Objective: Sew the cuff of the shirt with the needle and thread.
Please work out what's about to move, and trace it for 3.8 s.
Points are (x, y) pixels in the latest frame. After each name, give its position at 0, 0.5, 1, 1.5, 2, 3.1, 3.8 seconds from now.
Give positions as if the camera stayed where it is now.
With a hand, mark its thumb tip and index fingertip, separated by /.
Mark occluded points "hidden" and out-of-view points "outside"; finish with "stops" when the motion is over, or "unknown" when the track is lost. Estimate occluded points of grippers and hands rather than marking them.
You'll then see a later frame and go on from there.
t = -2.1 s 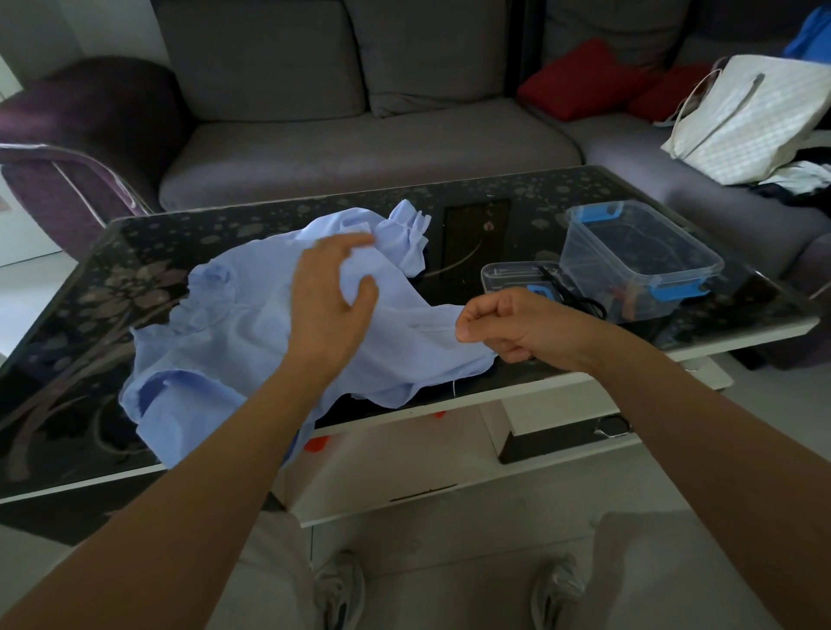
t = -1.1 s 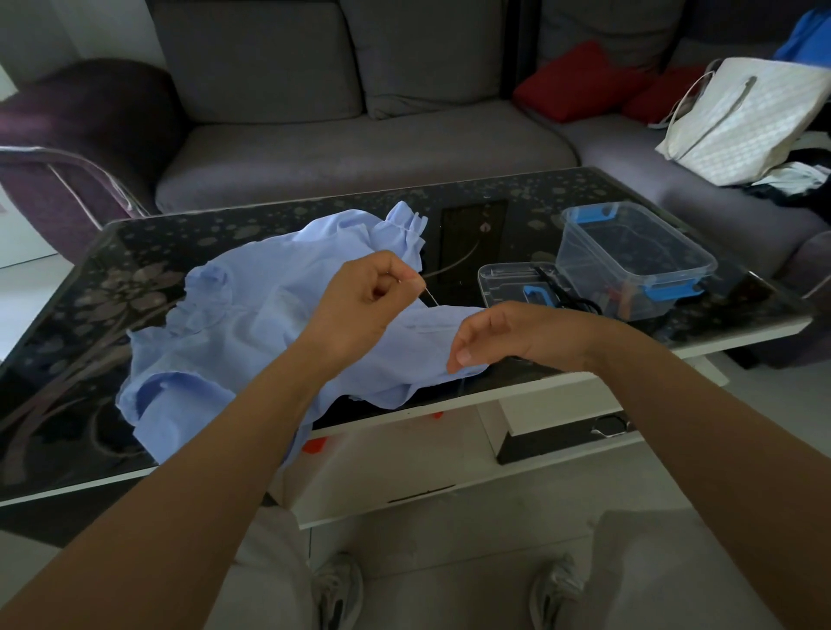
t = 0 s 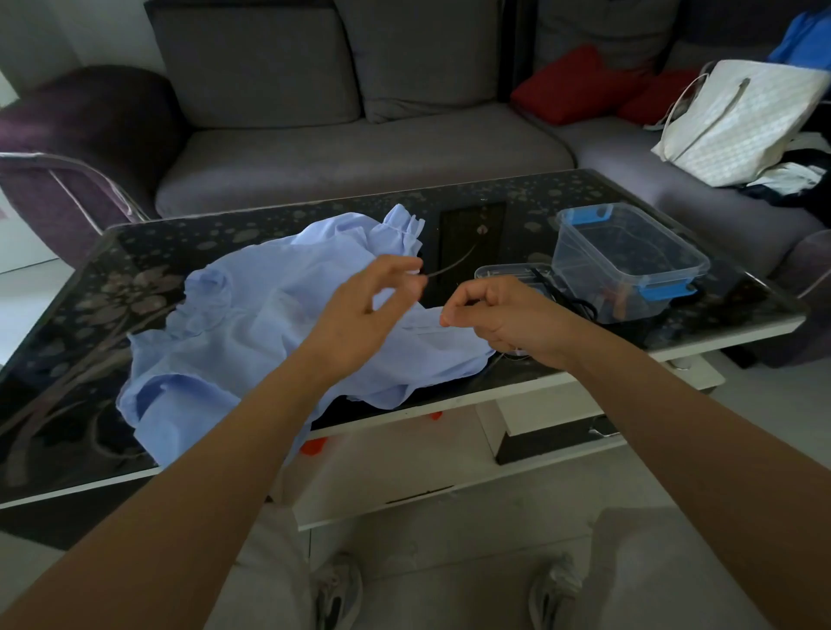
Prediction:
light blue shirt: (284, 318) (284, 318) (284, 318) (284, 318) (306, 314) (244, 297) (255, 301)
sewing needle with white thread: (436, 325) (444, 324) (442, 329) (466, 281) (428, 278) (419, 272) (457, 266)
left hand: (415, 286)/(419, 269) (358, 299)/(357, 311) (438, 323)/(439, 339) (387, 313)/(391, 325) (298, 300)/(296, 310) (373, 309)/(372, 319) (394, 304)/(402, 310)
right hand: (445, 315)/(440, 322) (454, 313)/(448, 319) (444, 319)/(440, 327) (479, 276)/(482, 278) (435, 284)/(426, 295) (410, 302)/(411, 308) (437, 298)/(436, 304)

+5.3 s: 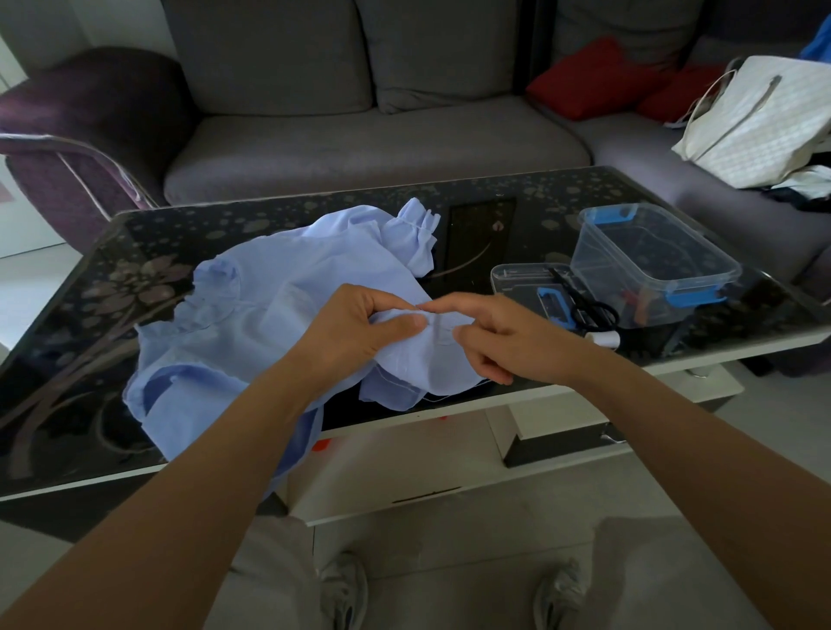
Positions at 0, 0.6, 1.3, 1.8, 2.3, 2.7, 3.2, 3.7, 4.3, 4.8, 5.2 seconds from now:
sewing needle with white thread: (441, 317) (439, 318) (435, 316) (439, 308) (421, 298) (427, 304) (439, 352) (428, 298) (441, 412) (429, 303) (424, 393)
left hand: (421, 315)/(426, 325) (414, 314)/(414, 322) (419, 313)/(431, 322) (424, 309)/(432, 319) (422, 304)/(424, 312) (407, 303)/(406, 320) (388, 280)/(387, 295) (408, 290)/(407, 297) (403, 278)/(383, 276) (409, 293)/(408, 292) (402, 288)/(397, 285)
right hand: (458, 326)/(419, 307) (451, 318)/(446, 329) (439, 316)/(446, 330) (450, 301)/(438, 299) (433, 304)/(431, 296) (429, 289)/(424, 293) (437, 370)/(439, 375) (408, 301)/(425, 302) (447, 423)/(435, 420) (413, 300)/(421, 303) (419, 391)/(416, 396)

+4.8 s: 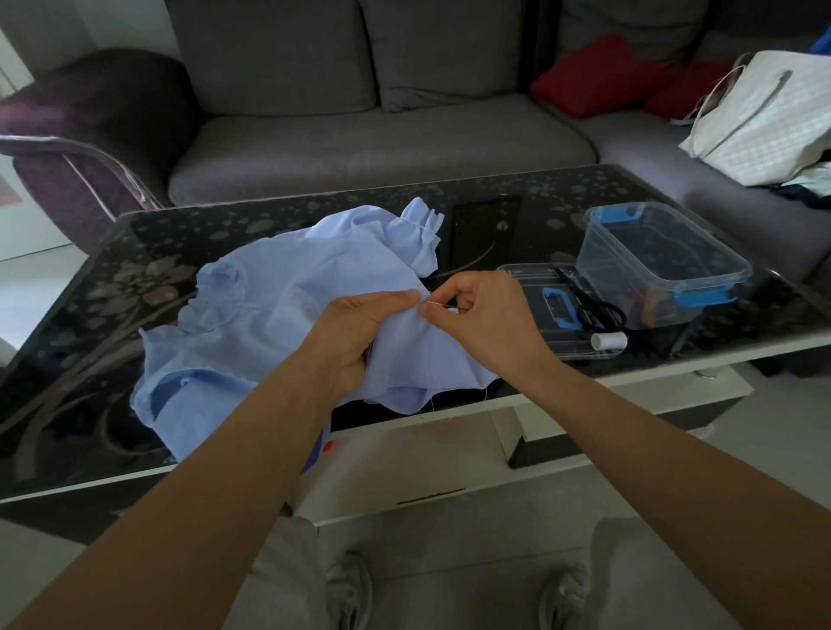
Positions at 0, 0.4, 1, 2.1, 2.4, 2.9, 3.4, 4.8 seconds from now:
sewing needle with white thread: (432, 304) (427, 396) (461, 343) (455, 299) (438, 288) (445, 309) (445, 321) (433, 315)
left hand: (413, 295)/(412, 293) (405, 289)/(400, 286) (404, 286)/(389, 280) (419, 304)/(428, 309) (416, 300)/(423, 309) (413, 300)/(419, 310) (418, 308)/(427, 317) (425, 317)/(433, 330)
right hand: (417, 301)/(424, 304) (422, 393)/(420, 399) (456, 348)/(448, 351) (455, 303)/(449, 301) (459, 297)/(447, 300) (458, 305)/(437, 301) (462, 320)/(431, 286) (439, 314)/(446, 326)

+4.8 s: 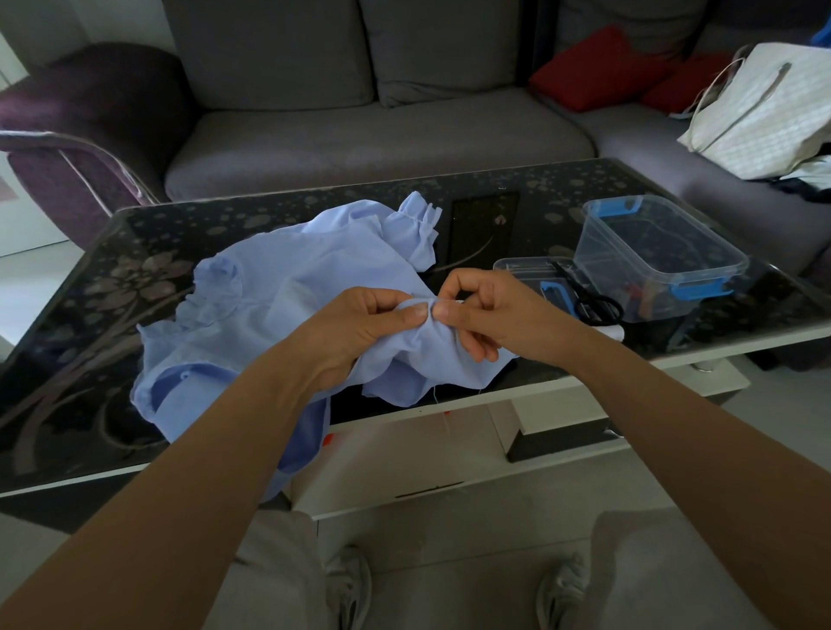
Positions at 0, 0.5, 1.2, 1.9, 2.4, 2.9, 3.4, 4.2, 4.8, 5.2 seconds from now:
sewing needle with white thread: (430, 308) (432, 298) (422, 309) (459, 486) (425, 298) (422, 398) (446, 305) (427, 397) (436, 301) (446, 305)
left hand: (422, 309)/(430, 323) (427, 299)/(431, 314) (427, 308)/(433, 324) (385, 276)/(386, 279) (404, 284)/(407, 287) (398, 281)/(399, 287) (396, 279)/(393, 279) (401, 272)/(388, 275) (423, 300)/(425, 319) (383, 324)/(385, 323)
right hand: (436, 307)/(443, 319) (442, 299)/(424, 285) (419, 303)/(420, 304) (466, 486)/(466, 493) (411, 303)/(426, 304) (414, 397)/(417, 400) (445, 304)/(442, 309) (412, 414)/(417, 413) (431, 314)/(426, 320) (439, 314)/(448, 326)

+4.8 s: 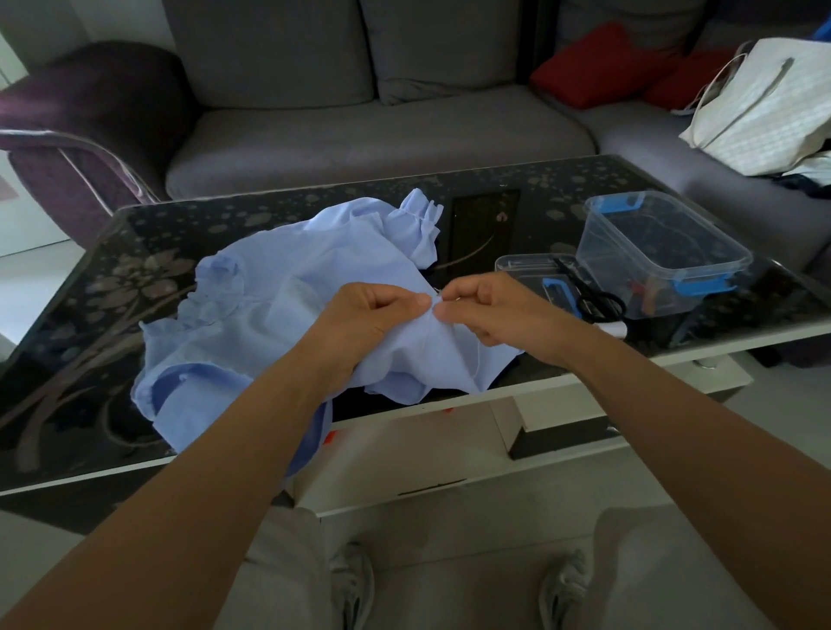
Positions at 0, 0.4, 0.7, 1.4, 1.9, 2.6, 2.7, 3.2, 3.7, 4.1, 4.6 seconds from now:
light blue shirt: (295, 301) (283, 300) (271, 301) (281, 303) (286, 304) (288, 303) stops
sewing needle with white thread: (439, 297) (449, 301) (443, 301) (444, 302) (447, 302) (437, 304) (437, 306) (438, 308) (439, 325) (438, 327) (438, 317)
left hand: (426, 296)/(428, 315) (386, 320)/(388, 320) (373, 306)/(376, 313) (395, 306)/(398, 316) (413, 307)/(415, 322) (403, 292)/(414, 304) (403, 294)/(414, 305) (405, 295)/(416, 310) (414, 311)/(416, 324) (420, 317)/(417, 327) (413, 307)/(403, 332)
right hand: (434, 310)/(429, 317) (442, 311)/(451, 322) (433, 309)/(445, 321) (441, 315)/(445, 326) (444, 314)/(449, 325) (455, 297)/(433, 299) (457, 299)/(431, 299) (457, 301)/(431, 301) (458, 330)/(435, 330) (453, 330)/(437, 334) (457, 316)/(443, 325)

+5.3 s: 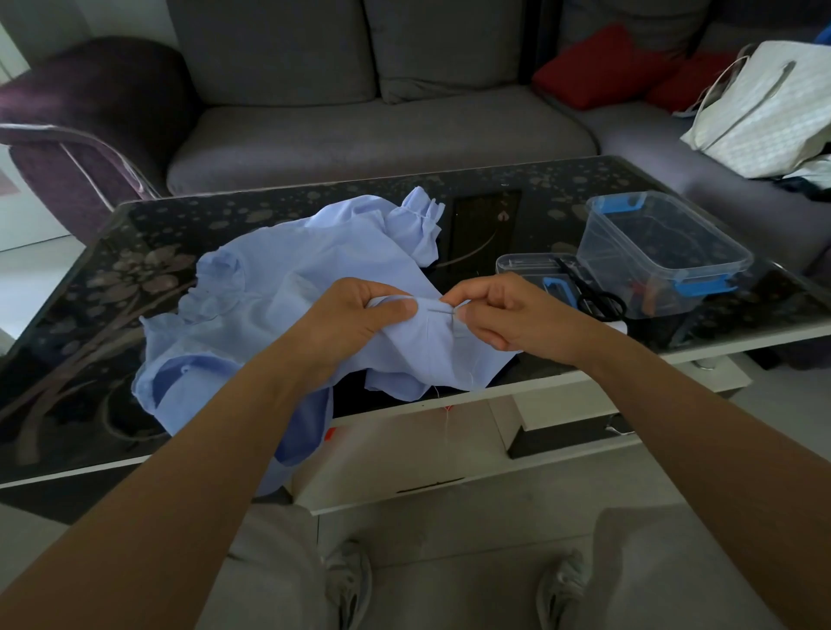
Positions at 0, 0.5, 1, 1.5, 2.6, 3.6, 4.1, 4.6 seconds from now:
sewing needle with white thread: (440, 309) (438, 306) (438, 305) (430, 296) (416, 286) (425, 295) (427, 293) (442, 345)
left hand: (412, 298)/(419, 308) (409, 293)/(419, 303) (409, 291)/(420, 302) (419, 292)/(425, 310) (422, 292)/(426, 312) (390, 271)/(386, 275) (399, 279)/(397, 285) (392, 273)/(378, 272)
right hand: (463, 306)/(435, 315) (460, 305)/(435, 315) (457, 306)/(436, 315) (441, 294)/(444, 309) (420, 292)/(423, 293) (415, 304)/(424, 300) (417, 294)/(420, 297) (441, 344)/(433, 346)

